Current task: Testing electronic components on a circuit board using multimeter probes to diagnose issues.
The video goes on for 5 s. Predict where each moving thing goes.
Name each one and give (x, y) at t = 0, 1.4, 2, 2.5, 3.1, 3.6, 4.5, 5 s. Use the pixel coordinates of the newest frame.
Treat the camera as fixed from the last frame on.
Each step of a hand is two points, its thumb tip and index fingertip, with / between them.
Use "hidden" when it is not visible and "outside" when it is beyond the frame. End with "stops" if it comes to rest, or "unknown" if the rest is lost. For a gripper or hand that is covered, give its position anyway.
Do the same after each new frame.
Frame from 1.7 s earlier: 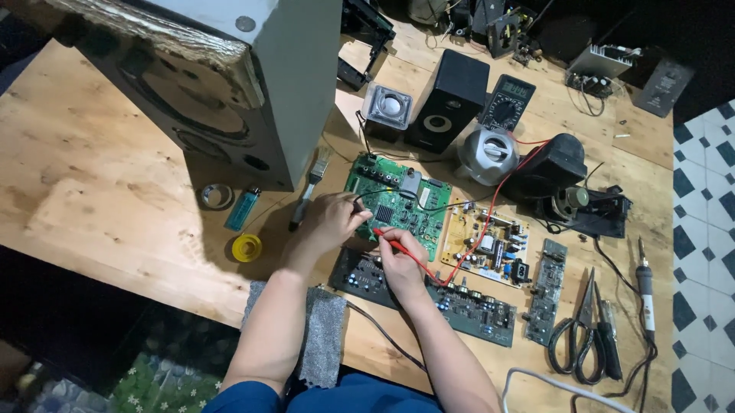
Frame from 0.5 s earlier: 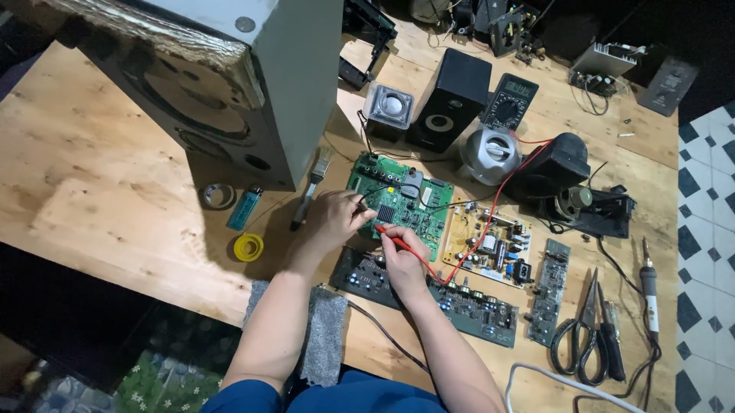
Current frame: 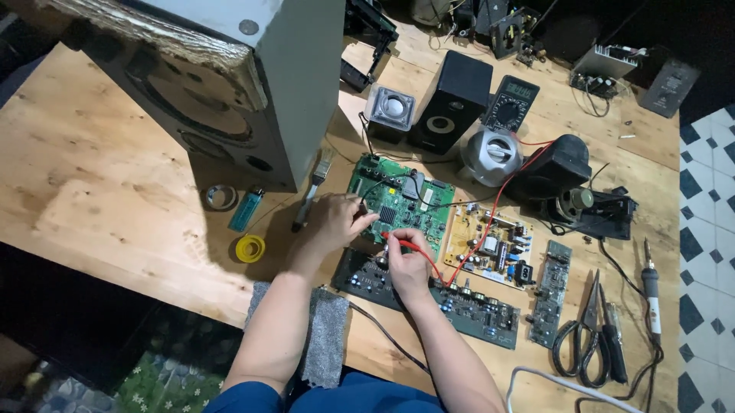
left hand: (372, 216)/(359, 221) (373, 214)/(350, 225) (374, 213)/(346, 226) (368, 208)/(340, 226) (369, 211)/(347, 222) stops
right hand: (392, 234)/(394, 236) (382, 238)/(385, 239) (383, 237)/(384, 239) (380, 238)/(384, 238) (378, 239)/(381, 241) (375, 241)/(379, 241) (388, 239)/(389, 239) (384, 240)/(385, 240)

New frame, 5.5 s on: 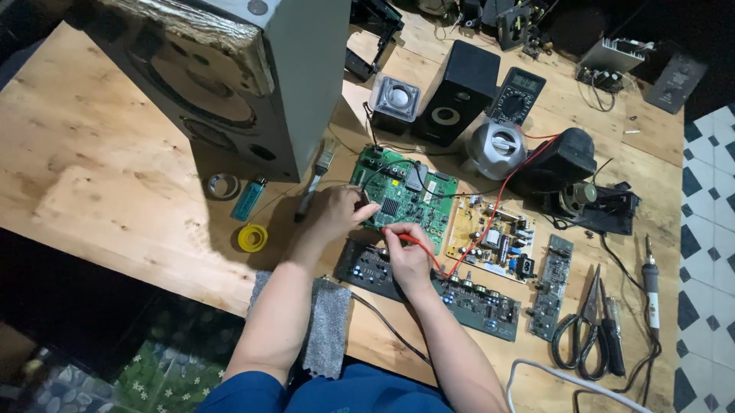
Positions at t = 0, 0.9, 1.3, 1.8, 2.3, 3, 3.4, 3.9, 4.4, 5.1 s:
left hand: (378, 205)/(351, 218) (378, 205)/(358, 218) (382, 206)/(364, 214) (380, 204)/(366, 212) (382, 208)/(370, 211) (381, 212)/(372, 213) (383, 213)/(375, 213) (384, 213)/(374, 217) (384, 216)/(376, 218) (380, 203)/(361, 215)
right hand: (388, 229)/(390, 230) (391, 229)/(391, 230) (395, 229)/(396, 231) (398, 228)/(401, 227) (394, 228)/(397, 229) (401, 229)/(402, 231) (399, 228)/(400, 232) (403, 228)/(405, 229) (402, 228)/(403, 231) (393, 227)/(397, 230)

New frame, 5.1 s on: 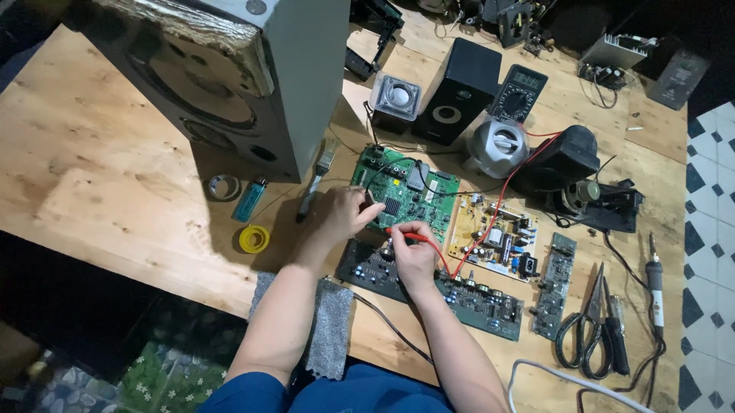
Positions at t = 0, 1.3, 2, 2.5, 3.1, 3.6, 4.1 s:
right hand: (395, 227)/(399, 230) (398, 227)/(401, 227) (399, 228)/(399, 230) (402, 229)/(403, 230) (407, 227)/(411, 227) (405, 228)/(408, 229) (408, 224)/(416, 226)

